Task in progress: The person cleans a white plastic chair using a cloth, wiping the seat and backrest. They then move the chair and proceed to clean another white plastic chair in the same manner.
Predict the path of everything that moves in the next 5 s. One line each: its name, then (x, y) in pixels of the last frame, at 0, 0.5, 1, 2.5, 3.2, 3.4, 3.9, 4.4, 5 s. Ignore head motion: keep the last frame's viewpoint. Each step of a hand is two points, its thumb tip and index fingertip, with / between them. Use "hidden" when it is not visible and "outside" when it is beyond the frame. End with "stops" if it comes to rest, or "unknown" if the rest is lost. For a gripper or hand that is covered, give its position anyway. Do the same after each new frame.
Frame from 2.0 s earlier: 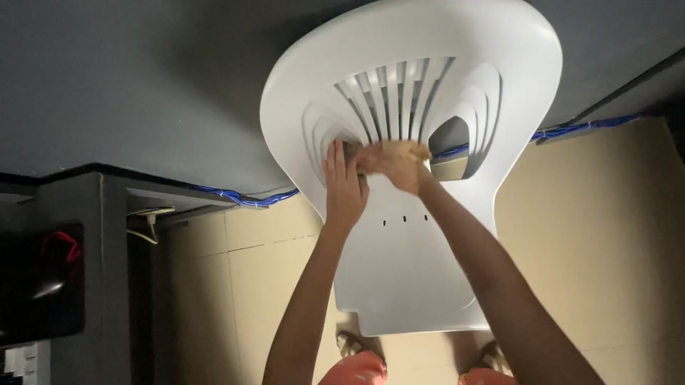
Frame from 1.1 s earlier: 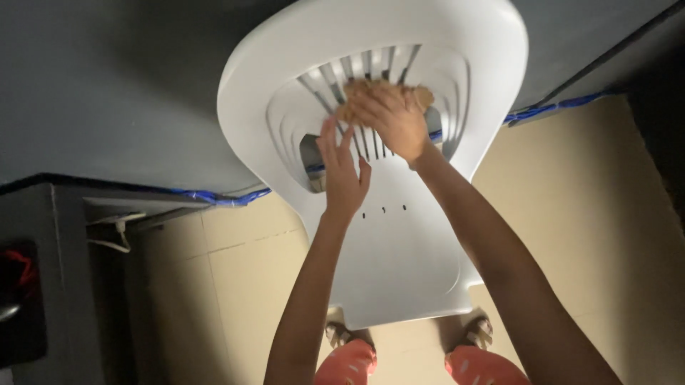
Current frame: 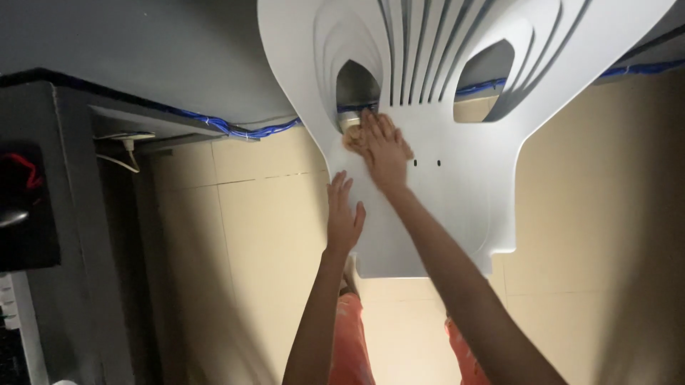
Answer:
tan cleaning cloth: (369, 139) (422, 184) (459, 150) (83, 367) outside stops
white plastic chair: (417, 123) (417, 123) (417, 123) (417, 123) (417, 123) (417, 123) (391, 186) (394, 181) (394, 169)
left hand: (360, 204)/(350, 180) (411, 207)/(407, 184) (420, 196)/(423, 175) (197, 305)/(154, 304) (308, 266)/(292, 248) (373, 258)/(355, 236) (345, 239)/(308, 228) (338, 232)/(320, 235) (338, 223)/(316, 224)
right hand: (359, 151)/(359, 127) (409, 205)/(407, 181) (456, 167)/(454, 134) (165, 278)/(150, 259) (305, 265)/(286, 236) (391, 237)/(394, 215) (445, 229)/(474, 215) (449, 219)/(466, 225) (461, 202)/(473, 213)

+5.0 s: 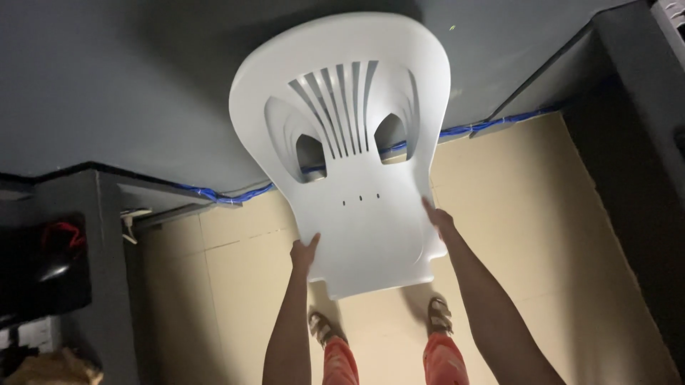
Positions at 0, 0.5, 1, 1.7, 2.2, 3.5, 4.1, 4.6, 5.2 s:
white plastic chair: (354, 167) (360, 160) (352, 151) (348, 152) (362, 154) (641, 364) outside outside (612, 238)
left hand: (320, 233)/(302, 241) (310, 193)/(312, 186) (278, 78)/(288, 89) (283, 86)/(294, 103) (285, 94)/(297, 123) outside outside outside (540, 211)/(536, 207)
right hand: (419, 201)/(434, 213) (432, 195)/(434, 213) (424, 189)/(426, 198) (373, 59)/(371, 71) (408, 56)/(397, 69) outside outside outside (589, 210)/(571, 200)

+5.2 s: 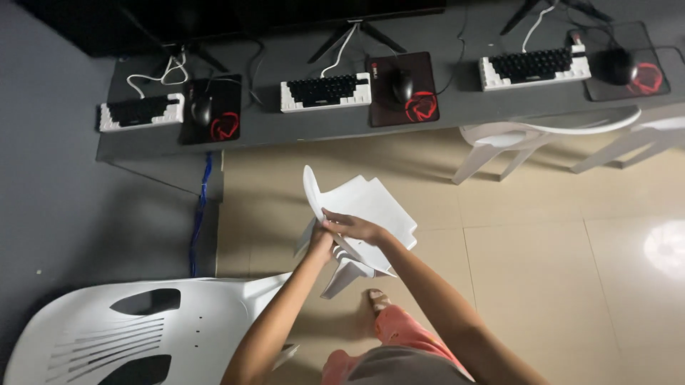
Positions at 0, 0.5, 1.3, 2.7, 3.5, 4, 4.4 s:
white plastic chair: (351, 227) (354, 210) (407, 128) (431, 128) (426, 142) (436, 117) (436, 117)
left hand: (335, 217)/(335, 211) (351, 201)/(353, 203) (389, 149)/(389, 150) (406, 185)/(404, 184) (403, 182)/(400, 181) (390, 168)/(390, 168) (379, 185)/(379, 183)
right hand: (325, 223)/(325, 210) (339, 234)/(350, 197) (412, 159)/(401, 151) (447, 176)/(446, 172) (435, 180)/(433, 179) (428, 163)/(420, 170) (397, 177)/(387, 179)

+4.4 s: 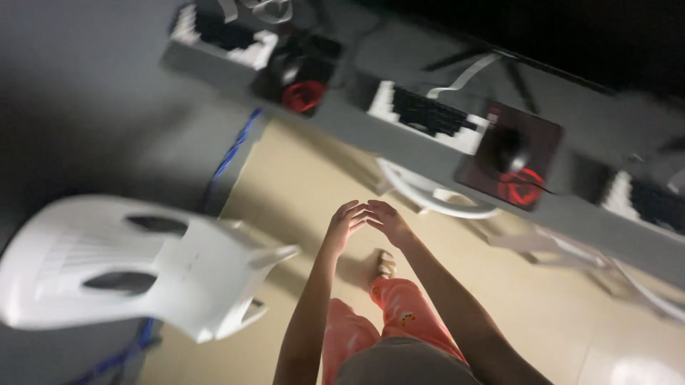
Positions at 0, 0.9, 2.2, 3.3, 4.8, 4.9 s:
tan cleaning cloth: hidden outside outside (212, 246) (278, 259) (248, 245)
left hand: (353, 208)/(357, 202) (212, 364)/(215, 349) (205, 365)/(198, 360) (270, 273)/(260, 284) (323, 270)/(298, 272) (323, 270)/(298, 270)
right hand: (375, 206)/(367, 201) (214, 355)/(213, 350) (161, 375)/(163, 351) (253, 247)/(231, 235) (320, 251)/(300, 255) (289, 233)/(268, 236)

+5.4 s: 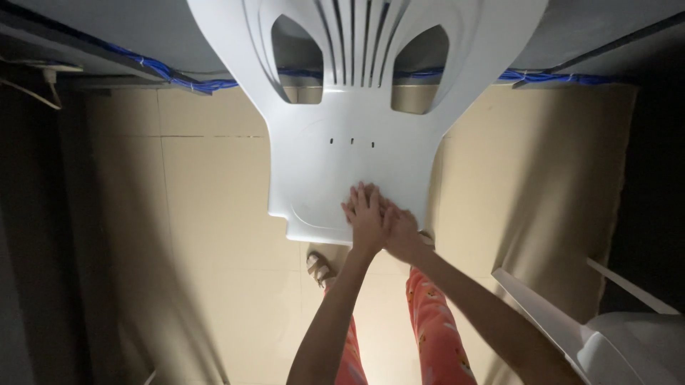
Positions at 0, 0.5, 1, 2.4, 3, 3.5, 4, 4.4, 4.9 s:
tan cleaning cloth: (377, 205) (424, 128) (431, 123) (321, 195) (262, 83) (229, 36) outside outside outside
left hand: (389, 205)/(371, 184) (398, 203)/(377, 177) (403, 212)/(387, 182) (304, 203)/(281, 183) (243, 129)/(197, 95) (123, 23)/outside outside outside outside
right hand: (370, 229)/(371, 196) (410, 142)/(410, 114) (416, 138)/(417, 114) (315, 228)/(303, 207) (266, 120)/(237, 120) (201, 82)/(199, 42) (174, 30)/outside outside outside

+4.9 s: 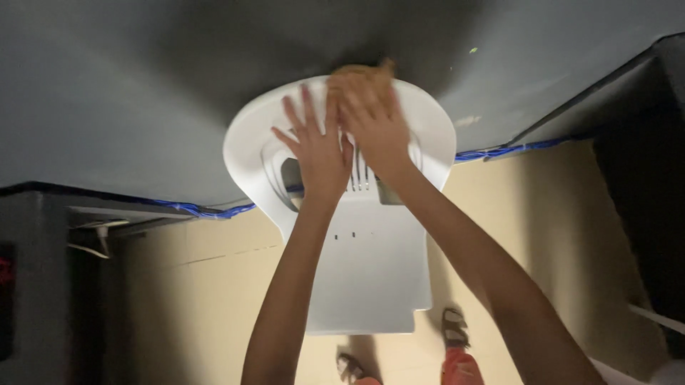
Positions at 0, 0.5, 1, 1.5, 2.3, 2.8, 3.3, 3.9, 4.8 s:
tan cleaning cloth: (360, 88) (399, 166) (382, 190) (340, 161) (324, 149) (355, 215) (412, 240) (433, 249) (300, 276)
left hand: (342, 133)/(325, 89) (342, 142)/(332, 99) (359, 200)/(354, 167) (312, 163)/(286, 127) (316, 190)/(299, 158) (351, 248)/(340, 225) (421, 282)/(413, 256) (422, 297)/(411, 275) (309, 291)/(288, 279)
right hand: (361, 125)/(346, 90) (407, 183)/(387, 166) (395, 207)/(367, 192) (340, 174)/(320, 161) (327, 171)/(305, 168) (356, 232)/(342, 219) (415, 259)/(403, 244) (433, 264)/(424, 246) (299, 265)/(287, 267)

